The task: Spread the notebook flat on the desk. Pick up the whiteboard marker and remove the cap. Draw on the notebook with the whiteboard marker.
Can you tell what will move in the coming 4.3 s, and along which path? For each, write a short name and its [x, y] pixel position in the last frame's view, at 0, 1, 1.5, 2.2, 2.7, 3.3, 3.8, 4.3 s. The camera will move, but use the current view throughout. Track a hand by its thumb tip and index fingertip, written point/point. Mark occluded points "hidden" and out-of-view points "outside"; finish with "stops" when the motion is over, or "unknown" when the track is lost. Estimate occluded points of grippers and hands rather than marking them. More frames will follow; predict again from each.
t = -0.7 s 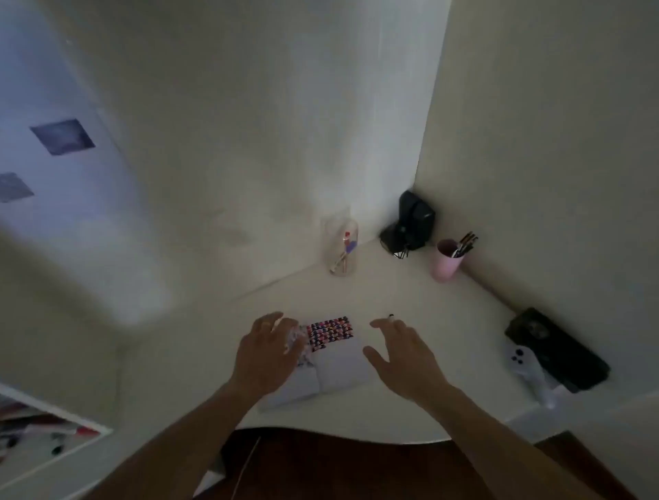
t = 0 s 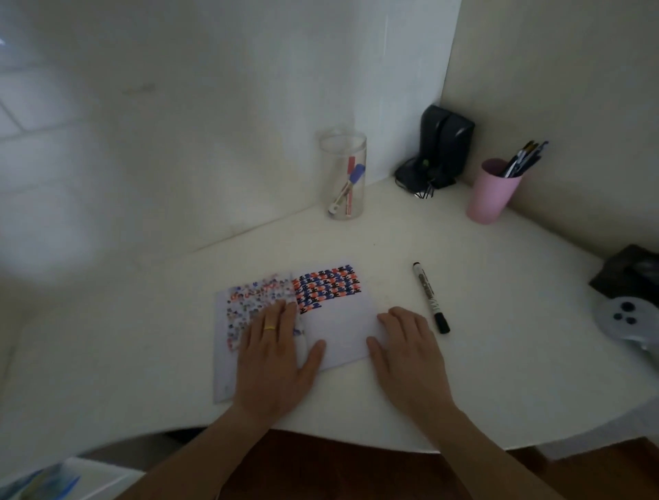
black whiteboard marker: [430, 296] [430, 296] [422, 273] [339, 254] [361, 253] [371, 248] [381, 254] [383, 269]
black marker cap: [442, 323] [442, 323] [392, 312] [326, 297] [306, 284] [307, 277] [291, 275] [294, 280]
left hand: [320, 342]/[288, 307] [314, 359]/[304, 347] [309, 350]/[306, 343] [306, 285]/[295, 297] [314, 289]/[317, 280] [316, 278]/[311, 284] [301, 276]/[305, 273] [298, 282]/[309, 273]
right hand: [373, 338]/[382, 322] [378, 346]/[384, 343] [424, 302]/[431, 284] [324, 273]/[318, 264] [325, 270]/[327, 269] [322, 266]/[319, 280] [336, 272]/[334, 272] [335, 292]/[334, 293]

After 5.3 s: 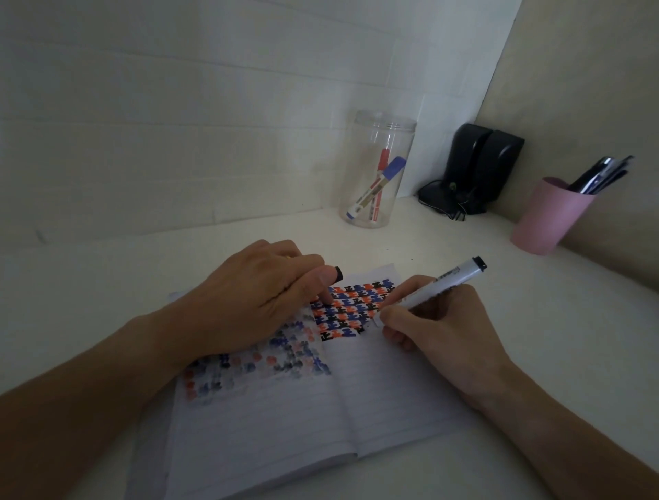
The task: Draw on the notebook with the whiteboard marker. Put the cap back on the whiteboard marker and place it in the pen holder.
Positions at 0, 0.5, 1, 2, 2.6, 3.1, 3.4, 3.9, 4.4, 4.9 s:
black whiteboard marker: [430, 292] [431, 293] [434, 289] [428, 266] [406, 279] [408, 290] [393, 260] [407, 209] [390, 107] [367, 181]
black marker cap: [336, 274] [336, 275] [337, 276] [331, 270] [331, 271] [338, 283] [327, 262] [415, 169] [411, 81] [404, 112]
left hand: [328, 264]/[335, 297] [331, 264]/[337, 297] [330, 265]/[336, 298] [337, 279]/[332, 270] [339, 280]/[332, 268] [344, 290]/[334, 275] [334, 272]/[323, 258] [330, 253]/[325, 203] [302, 241]/[300, 210] [306, 248]/[304, 215]
right hand: [381, 313]/[384, 314] [378, 314]/[381, 317] [381, 313]/[386, 315] [428, 268]/[408, 260] [415, 277]/[389, 264] [410, 288]/[387, 278] [427, 258]/[406, 246] [403, 215]/[417, 154] [406, 96]/[413, 75] [389, 106]/[387, 100]

